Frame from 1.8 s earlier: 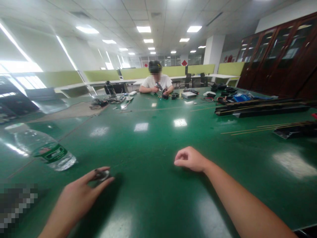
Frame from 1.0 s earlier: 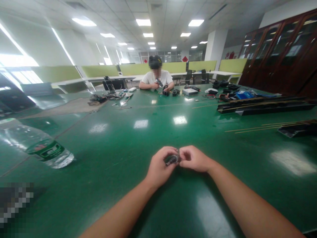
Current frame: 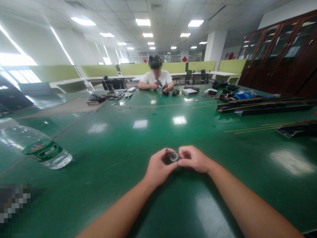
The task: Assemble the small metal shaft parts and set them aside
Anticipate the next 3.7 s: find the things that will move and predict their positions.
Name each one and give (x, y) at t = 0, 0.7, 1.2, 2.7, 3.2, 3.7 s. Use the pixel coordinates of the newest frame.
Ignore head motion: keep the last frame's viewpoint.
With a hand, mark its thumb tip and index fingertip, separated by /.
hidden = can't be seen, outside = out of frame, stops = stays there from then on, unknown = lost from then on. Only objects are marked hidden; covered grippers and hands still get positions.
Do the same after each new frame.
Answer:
left hand: (181, 162)/(177, 157) (177, 157)/(177, 152) (178, 159)/(174, 153) (175, 160)/(176, 153) stops
right hand: (177, 164)/(185, 161) (177, 165)/(183, 160) (178, 166)/(179, 161) (176, 158)/(175, 157) (178, 159)/(177, 157) (179, 158)/(179, 157)

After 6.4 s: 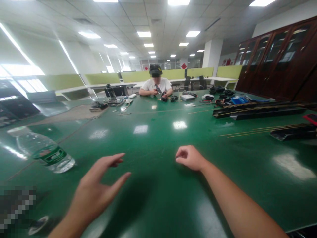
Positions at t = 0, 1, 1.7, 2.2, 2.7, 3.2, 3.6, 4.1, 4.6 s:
small metal shaft with cylindrical rotor: (39, 225) hidden hidden hidden hidden (170, 160) (170, 162) (171, 156) (171, 154)
right hand: (177, 161)/(177, 160) (172, 167)/(173, 165) (172, 167)/(173, 165) (172, 167)/(173, 165) (176, 167)/(175, 166) (181, 166)/(177, 166) (182, 166)/(178, 167) (180, 166)/(178, 165) (177, 167)/(178, 165)

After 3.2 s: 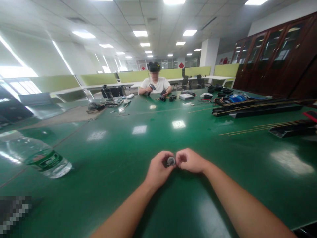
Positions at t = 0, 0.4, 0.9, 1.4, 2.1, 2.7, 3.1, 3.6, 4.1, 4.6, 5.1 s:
small metal shaft with cylindrical rotor: (170, 161) (171, 162) (172, 156) (172, 154) (172, 157) (170, 159) (169, 159) (169, 159) (168, 159) (167, 158) (165, 157)
left hand: (174, 164)/(173, 159) (174, 165)/(175, 160) (176, 163)/(174, 154) (175, 161)/(175, 153) (174, 162)/(173, 154) (170, 162)/(172, 154) (172, 162)/(172, 155) (172, 163)/(173, 156) (171, 162)/(172, 156) (170, 162)/(170, 154) (168, 161)/(168, 153)
right hand: (181, 166)/(178, 166) (182, 167)/(179, 167) (181, 166)/(179, 166) (178, 167)/(179, 166) (174, 168)/(177, 165) (175, 164)/(171, 156) (175, 161)/(172, 158) (175, 161)/(173, 159) (176, 161)/(173, 158) (175, 160)/(174, 157) (177, 158)/(176, 155)

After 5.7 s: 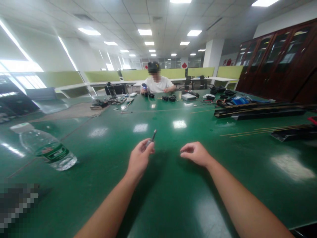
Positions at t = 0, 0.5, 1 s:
right hand: (181, 154)/(180, 152) (178, 159)/(177, 157) (178, 160)/(177, 159)

